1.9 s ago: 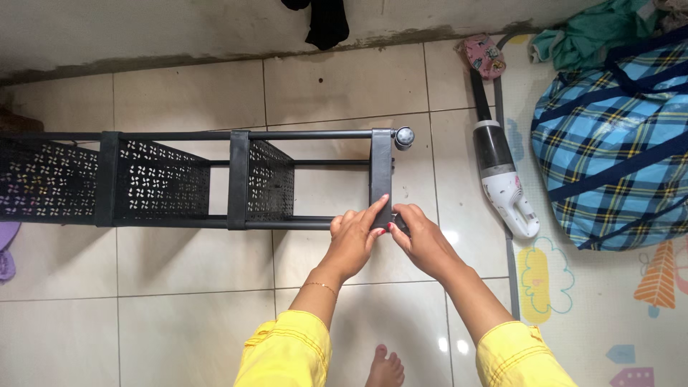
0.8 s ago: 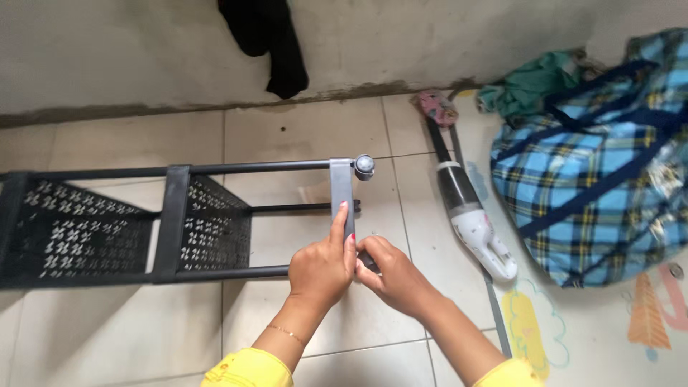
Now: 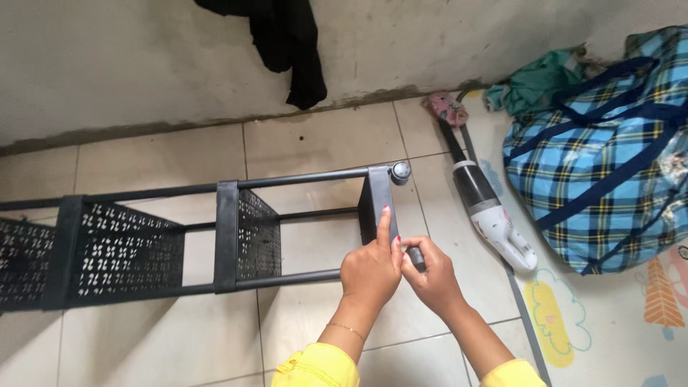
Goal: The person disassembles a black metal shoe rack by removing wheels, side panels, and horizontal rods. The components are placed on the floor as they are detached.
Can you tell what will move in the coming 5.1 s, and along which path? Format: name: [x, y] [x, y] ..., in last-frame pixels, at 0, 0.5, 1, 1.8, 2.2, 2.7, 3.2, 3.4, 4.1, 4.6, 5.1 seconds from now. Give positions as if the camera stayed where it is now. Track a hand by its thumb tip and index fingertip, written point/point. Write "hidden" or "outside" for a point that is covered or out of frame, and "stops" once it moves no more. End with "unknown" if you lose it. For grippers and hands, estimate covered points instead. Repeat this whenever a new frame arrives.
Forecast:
black tiered shoe rack: [161, 245] [172, 236] [180, 227] [182, 224] [188, 220] [173, 211] [176, 211] [176, 221] [171, 235] [164, 233] [180, 232]
black perforated shelf tray: [377, 213] [377, 209] [378, 204] [378, 201] [381, 198] [362, 190] [367, 191] [371, 202] [369, 250] [358, 247] [365, 247]
black caster wheel: [415, 257] [410, 248] [407, 241] [412, 240] [416, 238] [483, 218] [401, 204] [392, 253] stops
black caster wheel: [401, 172] [403, 164] [405, 160] [402, 157] [407, 154] [389, 144] [393, 144] [397, 154] [395, 185] [472, 184] [401, 227]
black caster wheel: hidden hidden hidden hidden hidden [382, 239] [387, 238] [389, 240] [383, 272] [373, 269] [380, 264]
left hand: [399, 246]/[384, 211] [392, 235]/[381, 203] [389, 228]/[380, 198] [389, 227]/[380, 195] [392, 225]/[382, 193] [366, 217]/[362, 185] [375, 218]/[366, 183] [382, 231]/[370, 195] [377, 201]/[379, 187] [365, 197]/[370, 179] [366, 197]/[372, 178]
right hand: [403, 259]/[404, 247] [397, 250]/[396, 237] [396, 242]/[398, 228] [397, 231]/[405, 225] [398, 231]/[395, 232] [482, 209]/[481, 215] [401, 182]/[397, 190] [388, 170]/[399, 155] [378, 192]/[379, 196] [455, 186]/[451, 191] [397, 224]/[395, 230]

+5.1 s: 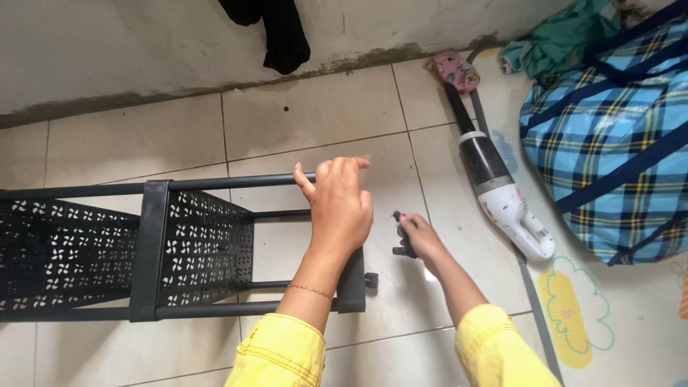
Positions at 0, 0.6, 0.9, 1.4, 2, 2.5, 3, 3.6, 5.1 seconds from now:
black tiered shoe rack: [95, 252] [94, 256] [94, 260] [119, 232] [155, 222] [149, 233] [149, 230] [146, 224] [101, 225]
black perforated shelf tray: [353, 258] [354, 255] [357, 254] [357, 215] [361, 217] [347, 209] [348, 205] [340, 200] [350, 235]
black caster wheel: [403, 226] [395, 240] stops
black caster wheel: [371, 281] [369, 282] [373, 289] [379, 300] [386, 312] [374, 282] [376, 286] [402, 262] [387, 257]
black caster wheel: hidden hidden hidden hidden [374, 289] hidden hidden [365, 279] [372, 305]
left hand: [355, 193]/[363, 168] [354, 195]/[363, 168] [376, 191]/[357, 156] [340, 278]/[315, 241] [357, 314]/[348, 305] [354, 278]/[348, 264] [359, 257]/[341, 253] [350, 251]/[334, 251] [352, 287]/[336, 280]
right hand: [401, 217]/[399, 223] [379, 274]/[382, 240] [350, 295]/[364, 244] [342, 274]/[358, 238] [348, 227]/[362, 226] [367, 271]/[364, 262] [365, 275]/[358, 264] [394, 268]/[395, 254] [357, 302]/[349, 303]

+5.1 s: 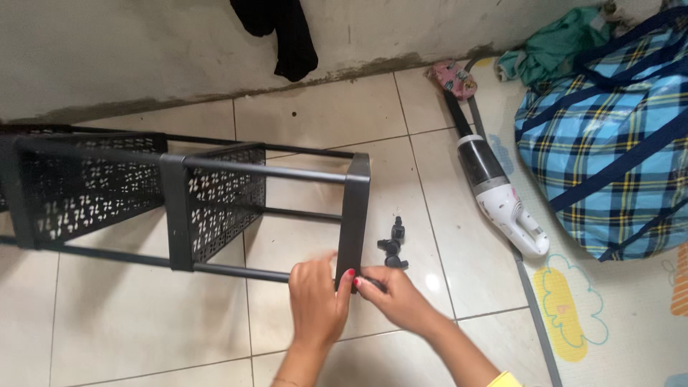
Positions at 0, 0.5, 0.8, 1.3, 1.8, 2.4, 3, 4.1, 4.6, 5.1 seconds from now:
black tiered shoe rack: [129, 202] [124, 193] [126, 199] [121, 203] [122, 205] [120, 202] [107, 215] [100, 234] [113, 277] [119, 289]
black perforated shelf tray: [354, 220] [367, 199] [367, 201] [369, 199] [360, 196] [360, 195] [361, 205] [366, 211] [383, 259] [389, 267]
black caster wheel: [373, 285] [393, 252] [395, 254] [398, 251] [421, 245] [408, 246] [436, 260] stops
left hand: [355, 268]/[340, 261] [372, 222]/[356, 238] [363, 222]/[357, 237] [367, 220]/[361, 233] [353, 217]/[351, 230] [354, 214]/[352, 227] [354, 272]/[351, 241] [378, 281]/[358, 273] [419, 335]/[382, 321] [368, 207]/[370, 191]
right hand: [359, 283]/[351, 285] [378, 244]/[374, 244] [377, 250]/[374, 245] [384, 251]/[380, 257] [412, 244]/[406, 242] [402, 243]/[403, 228] [360, 232]/[375, 194] [362, 241]/[387, 192] [373, 222]/[401, 175] [374, 216]/[385, 181]

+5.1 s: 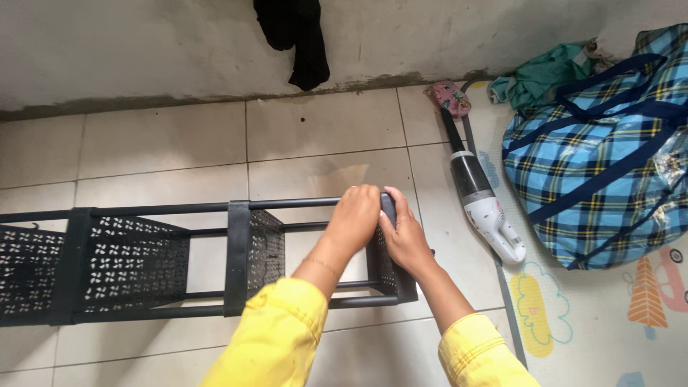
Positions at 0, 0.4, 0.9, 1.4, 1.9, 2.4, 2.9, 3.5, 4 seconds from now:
black tiered shoe rack: [170, 263] [171, 268] [166, 276] [170, 272] [173, 257] [188, 249] [195, 224] [203, 228] [204, 235]
black perforated shelf tray: [389, 256] [389, 256] [387, 251] [389, 241] [393, 225] [387, 250] [377, 240] [378, 204] [373, 205]
left hand: [374, 207]/[376, 194] [378, 204]/[371, 198] [380, 204]/[369, 198] [379, 279]/[366, 249] [378, 285]/[378, 273] [352, 243]/[361, 213] [359, 312]/[358, 306] [386, 280]/[376, 275] [383, 281]/[373, 277]
right hand: [379, 214]/[389, 186] [380, 214]/[384, 187] [381, 209]/[377, 186] [390, 243]/[414, 213] [381, 282]/[404, 253] [382, 248]/[409, 229] [379, 220]/[394, 205] [381, 256]/[399, 209] [374, 249]/[397, 216]

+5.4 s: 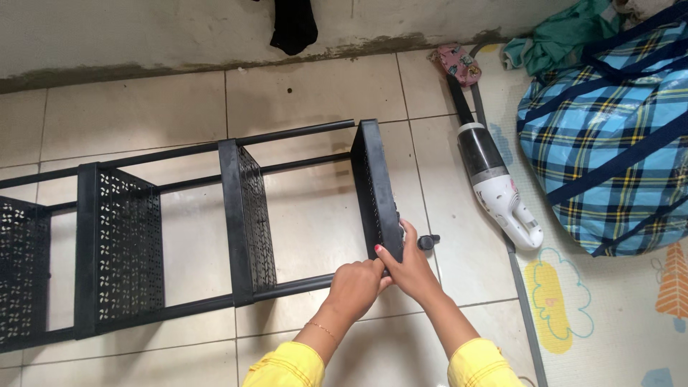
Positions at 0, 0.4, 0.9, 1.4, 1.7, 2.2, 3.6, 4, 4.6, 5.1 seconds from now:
black tiered shoe rack: [172, 236] [172, 234] [158, 234] [164, 230] [161, 207] [157, 208] [158, 228] [158, 224] [145, 213] [145, 213]
black perforated shelf tray: [375, 193] [379, 195] [394, 212] [407, 243] [402, 226] [399, 221] [407, 203] [418, 199] [489, 226] [453, 217]
left hand: [393, 282]/[376, 273] [385, 277]/[385, 269] [391, 264]/[388, 250] [394, 304]/[390, 259] [401, 287]/[386, 276] [396, 285]/[381, 280] [420, 261]/[403, 245] [421, 253]/[400, 246] [466, 260]/[470, 238] [424, 234]/[396, 220]
right hand: [380, 249]/[402, 219] [390, 291]/[404, 246] [385, 273]/[409, 236] [394, 228]/[400, 219] [391, 210]/[411, 200] [385, 246]/[420, 195] [411, 220]/[426, 179] [425, 211]/[441, 191] [513, 248]/[523, 238] [497, 279]/[489, 269]

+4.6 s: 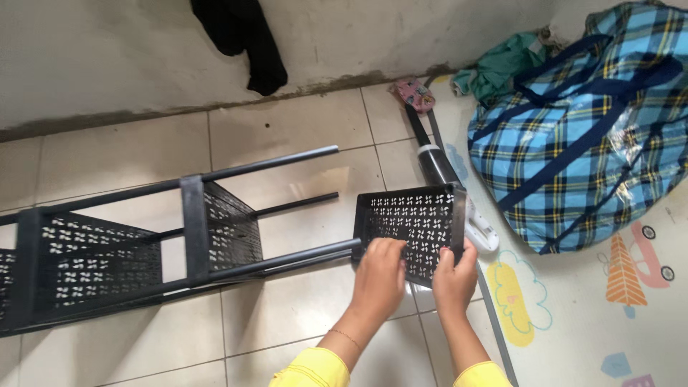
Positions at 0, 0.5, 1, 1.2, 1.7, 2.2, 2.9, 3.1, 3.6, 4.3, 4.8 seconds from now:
black tiered shoe rack: [129, 256] [129, 256] [129, 256] [129, 256] [129, 256] [129, 256] [129, 256] [129, 256] [129, 256] [134, 234] [160, 250]
black perforated shelf tray: [412, 231] [399, 229] [358, 218] [352, 221] [340, 238] [351, 251] [349, 252] [361, 247] [386, 231] stops
black caster wheel: hidden hidden hidden hidden hidden [362, 236] [352, 257] [363, 253] [392, 242] [382, 253] hidden
black caster wheel: hidden hidden hidden hidden [376, 224] [368, 228] [352, 236] [355, 232] [381, 218] hidden hidden
black caster wheel: hidden hidden hidden hidden [382, 243] [359, 232] [329, 246] [342, 242] [373, 232] hidden hidden
black caster wheel: [305, 281] [305, 281] [305, 281] [305, 281] [305, 281] [344, 250] [378, 224] [367, 226] [393, 233] hidden hidden
left hand: [400, 262]/[402, 243] [381, 245]/[358, 235] [324, 231]/[312, 209] [320, 232]/[310, 212] [306, 235]/[300, 222] [316, 257]/[311, 242] [315, 257]/[307, 241] [327, 251]/[321, 236] [361, 247]/[353, 226] [251, 257]/[219, 267] [256, 289]/[227, 289]
right hand: [446, 250]/[457, 241] [450, 281]/[444, 273] [389, 263]/[395, 244] [365, 258]/[368, 233] [380, 256]/[377, 234] [371, 236]/[372, 222] [388, 220]/[391, 210] [388, 240]/[398, 220] [418, 234]/[424, 223] [328, 230]/[328, 224] [340, 244]/[349, 245]

